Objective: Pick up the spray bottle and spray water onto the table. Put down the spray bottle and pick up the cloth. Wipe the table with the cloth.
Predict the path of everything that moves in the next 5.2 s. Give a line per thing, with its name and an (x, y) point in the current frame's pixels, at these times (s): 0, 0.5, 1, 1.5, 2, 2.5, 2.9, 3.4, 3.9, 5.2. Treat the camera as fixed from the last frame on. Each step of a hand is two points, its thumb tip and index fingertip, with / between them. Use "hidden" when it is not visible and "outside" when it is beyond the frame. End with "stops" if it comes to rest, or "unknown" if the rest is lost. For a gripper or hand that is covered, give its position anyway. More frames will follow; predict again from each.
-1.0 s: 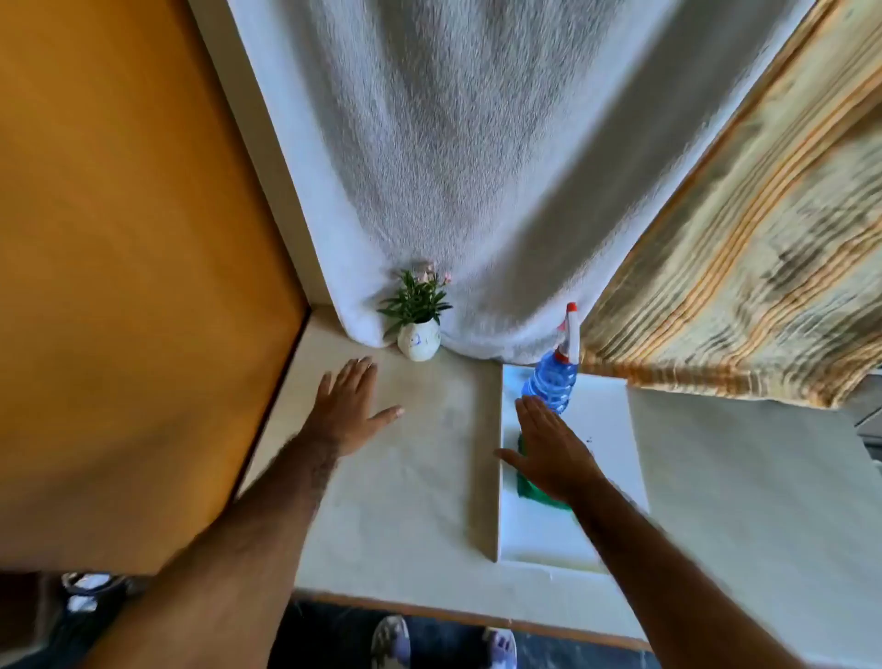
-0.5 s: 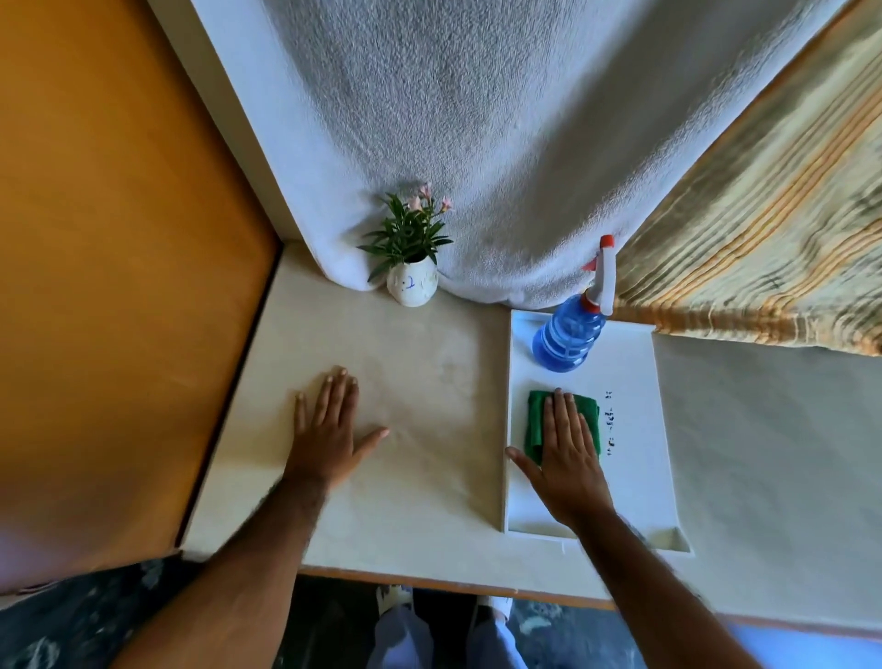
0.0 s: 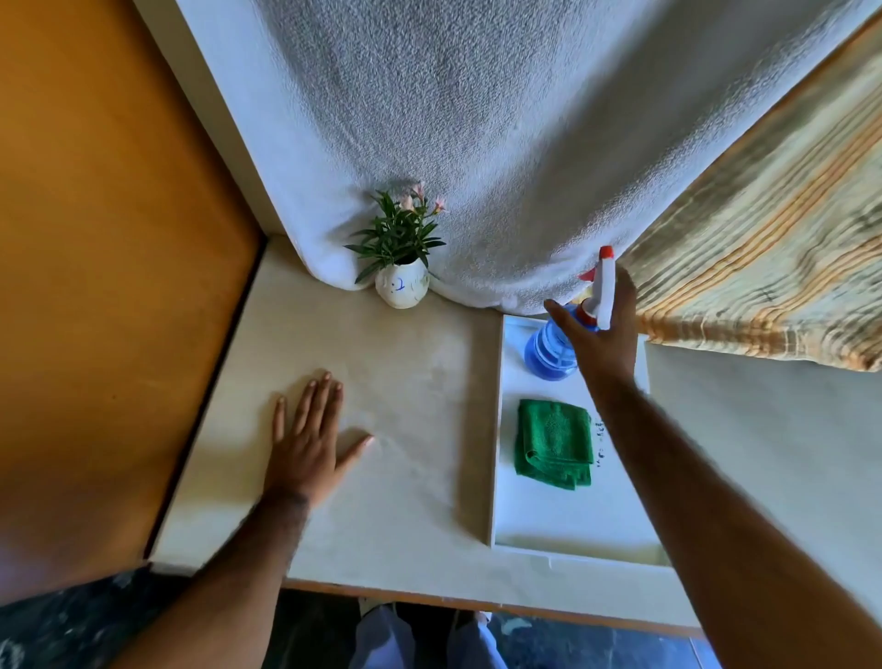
blue spray bottle: (565, 335) (536, 346) (440, 407) (435, 402) (493, 355) (565, 326) (559, 336) (567, 334) stops
green folded cloth: (554, 443) (554, 443) (554, 443) (554, 443) (554, 443) (554, 443) (554, 443) (550, 442) (492, 410) (367, 301)
right hand: (549, 307)/(598, 271) (529, 311)/(522, 289) (410, 346)/(408, 350) (403, 332)/(410, 347) (492, 302)/(484, 285) (574, 288)/(582, 268) (544, 299)/(569, 272) (529, 475)/(552, 424) (515, 435)/(493, 391) (380, 313)/(361, 297)

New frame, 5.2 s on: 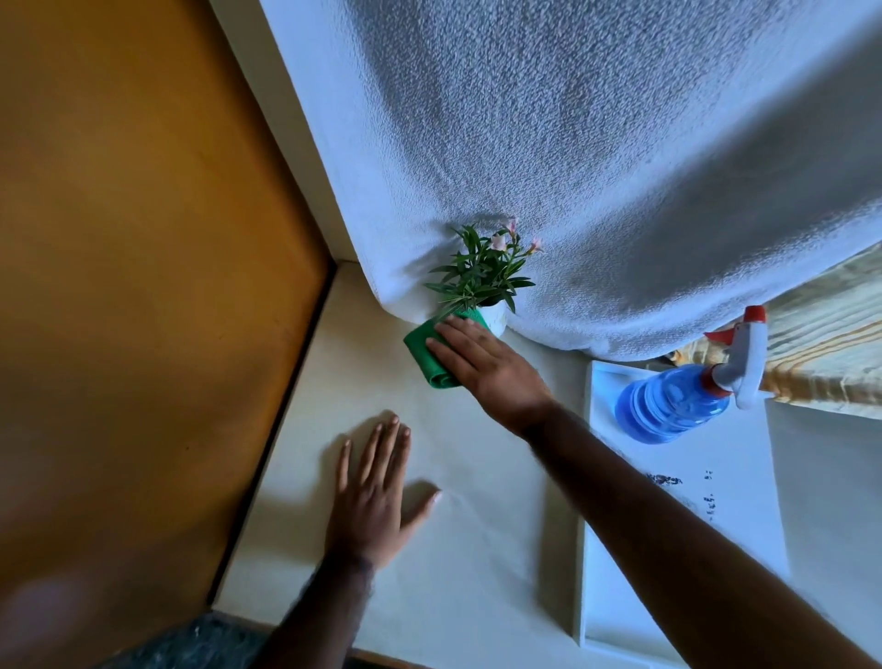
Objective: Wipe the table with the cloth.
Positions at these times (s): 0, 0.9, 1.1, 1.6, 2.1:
green folded cloth: (446, 348) (472, 352) (471, 362) (471, 392) (643, 508)
right hand: (460, 361)/(439, 340) (491, 364)/(467, 346) (492, 373)/(466, 356) (506, 399)/(468, 372) (662, 536)/(638, 477)

